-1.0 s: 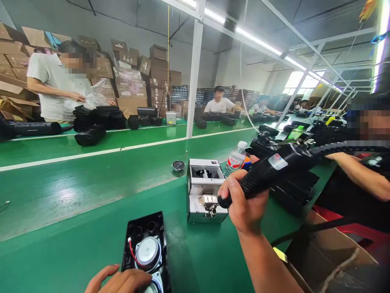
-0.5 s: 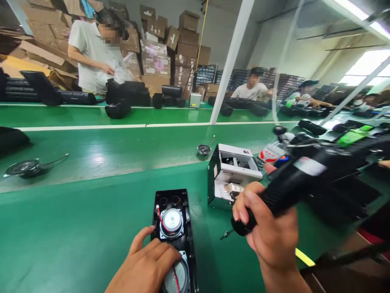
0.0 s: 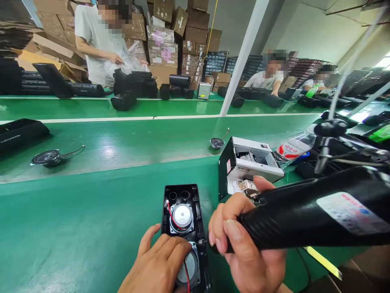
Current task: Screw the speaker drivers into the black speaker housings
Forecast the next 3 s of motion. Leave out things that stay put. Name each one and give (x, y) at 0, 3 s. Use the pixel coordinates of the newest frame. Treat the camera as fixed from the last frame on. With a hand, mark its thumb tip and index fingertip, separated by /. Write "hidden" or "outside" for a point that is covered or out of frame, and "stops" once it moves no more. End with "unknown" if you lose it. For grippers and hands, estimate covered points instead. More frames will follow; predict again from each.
black electric screwdriver: (305, 213) (284, 264)
black speaker housing with two drivers: (185, 238) (192, 232)
left hand: (165, 283)/(192, 253) (179, 253)/(189, 242)
right hand: (233, 216)/(259, 181) (246, 252)/(286, 222)

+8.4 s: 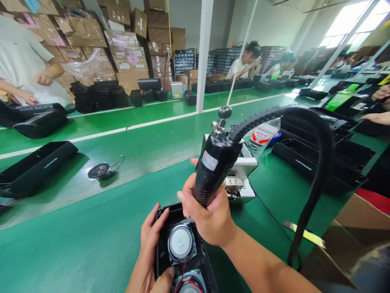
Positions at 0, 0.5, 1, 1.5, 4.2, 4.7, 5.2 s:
black electric screwdriver: (211, 173) (202, 183) outside (284, 171) (323, 161) outside (292, 287)
black speaker housing with two drivers: (183, 256) (183, 260) (182, 259) (180, 258) (182, 252) (184, 272) (183, 271)
right hand: (179, 195)/(191, 186) (174, 206)/(188, 195) (242, 192)/(274, 171) (245, 182)/(263, 159) (250, 164)/(273, 144) (301, 247)/(344, 248) (235, 274)/(265, 221)

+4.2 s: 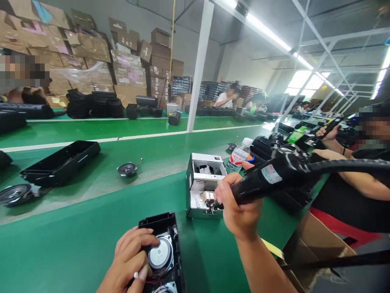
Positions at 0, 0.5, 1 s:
black electric screwdriver: (265, 179) (272, 261) (234, 255)
black speaker housing with two drivers: (161, 262) (162, 279) (161, 280)
right hand: (223, 179)/(238, 165) (246, 235)/(263, 229) (203, 257)/(225, 216)

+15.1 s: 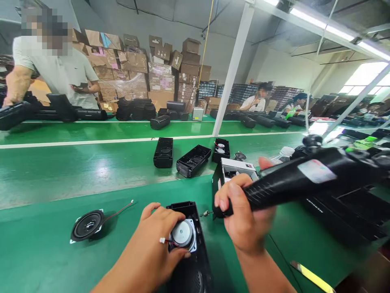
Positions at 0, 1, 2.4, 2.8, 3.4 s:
black electric screwdriver: (292, 181) (230, 179) (208, 184) (331, 184) (285, 224)
black speaker housing with round grilles: (188, 252) (187, 240) (188, 243) (187, 239) (192, 250)
left hand: (177, 252)/(188, 225) (172, 249)/(185, 226) (178, 242)/(185, 231) (176, 240)/(186, 224) (180, 246)/(187, 223)
right hand: (234, 183)/(262, 159) (199, 186)/(215, 167) (187, 198)/(196, 194) (256, 181)/(289, 162) (253, 209)/(280, 187)

